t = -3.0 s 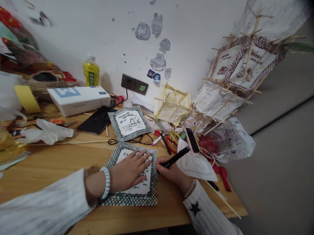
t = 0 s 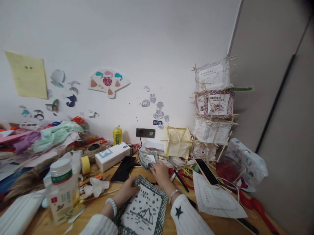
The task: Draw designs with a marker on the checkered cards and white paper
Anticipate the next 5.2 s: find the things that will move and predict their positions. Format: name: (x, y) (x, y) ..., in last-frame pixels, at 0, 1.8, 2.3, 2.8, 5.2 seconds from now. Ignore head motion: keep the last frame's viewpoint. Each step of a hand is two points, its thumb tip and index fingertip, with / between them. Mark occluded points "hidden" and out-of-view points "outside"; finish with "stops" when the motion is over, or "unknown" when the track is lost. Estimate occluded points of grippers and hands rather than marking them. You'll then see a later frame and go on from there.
stack of checkered cards: (148, 159) (157, 184) (159, 180) (161, 173) (158, 181)
right hand: (152, 169)/(150, 166) (170, 170)/(169, 176) (174, 169)/(173, 175) (173, 169)/(171, 172) (174, 179)/(171, 172)

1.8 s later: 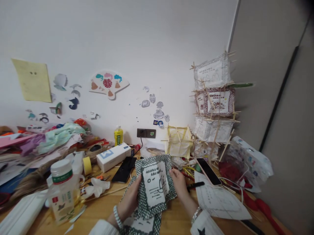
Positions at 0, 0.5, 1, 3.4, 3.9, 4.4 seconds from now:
black marker: (195, 185) (195, 185) (195, 185) (195, 185) (192, 204) (175, 159)
stack of checkered cards: (156, 183) (159, 180) (161, 173) (157, 181) (151, 183) (149, 183)
left hand: (141, 174)/(150, 174) (148, 176)/(149, 182) unknown
right hand: (169, 170)/(169, 176) (174, 169)/(173, 175) (173, 169)/(171, 172) (173, 179)/(171, 172) (191, 209)/(188, 205) (179, 164)/(175, 160)

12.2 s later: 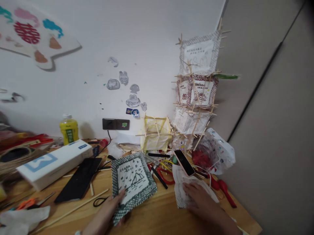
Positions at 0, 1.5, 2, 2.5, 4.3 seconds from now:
stack of checkered cards: (132, 183) (140, 182) (137, 178) (137, 165) (129, 189)
white paper with printed design: (192, 188) (138, 199) (140, 191) (137, 186) (131, 195)
left hand: (130, 188)/(127, 209) (128, 203)/(136, 191) (121, 186)/(121, 179) (119, 183)/(120, 191) (87, 150)/(92, 143)
right hand: (191, 202)/(182, 187) (151, 173)/(149, 164) (144, 186)/(144, 176) (145, 182)/(144, 178) (141, 185)/(140, 181)

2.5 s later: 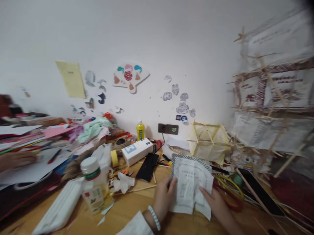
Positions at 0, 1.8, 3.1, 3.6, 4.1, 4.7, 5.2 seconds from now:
stack of checkered cards: (191, 166) (183, 186) (206, 166) (209, 165) (194, 165) (133, 127) (128, 152)
white paper with printed design: (191, 187) (185, 192) (203, 184) (205, 186) (198, 183) (143, 135) (138, 153)
blank creased white paper: hidden (177, 158) (174, 174) (173, 187) (171, 206) (162, 212) (161, 216)
left hand: (176, 176)/(176, 185) (166, 141)/(167, 136) (166, 181)/(168, 168) unknown
right hand: (199, 186)/(196, 183) (195, 188)/(192, 183) (202, 185)/(199, 179) (204, 185)/(199, 180) (197, 188)/(194, 183) (150, 135)/(149, 132) (152, 164)/(152, 160)

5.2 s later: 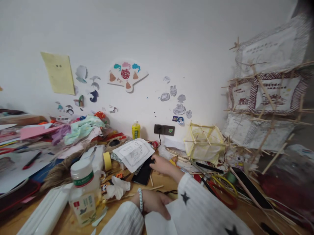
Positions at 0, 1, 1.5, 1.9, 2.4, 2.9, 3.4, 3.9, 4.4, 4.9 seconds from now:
blank creased white paper: (161, 223) (196, 201) (194, 196) (193, 195) (194, 194) (195, 195) (195, 195) (197, 199) (196, 201) (199, 204)
left hand: (171, 226)/(177, 221) (187, 193)/(183, 190) (183, 185)/(180, 186) (181, 182)/(178, 184) (182, 182)/(179, 182) (183, 182)/(179, 183) (182, 182)/(178, 183) (182, 184)/(178, 185) (181, 184)/(178, 186) (180, 182)/(175, 192)
right hand: (150, 167)/(149, 163) (208, 187)/(205, 187) (211, 187)/(210, 190) (211, 187)/(216, 197) (214, 187)/(218, 198) (213, 187)/(219, 199) (214, 187)/(217, 198) (212, 189)/(215, 201) (211, 190)/(210, 197) (211, 192)/(211, 199)

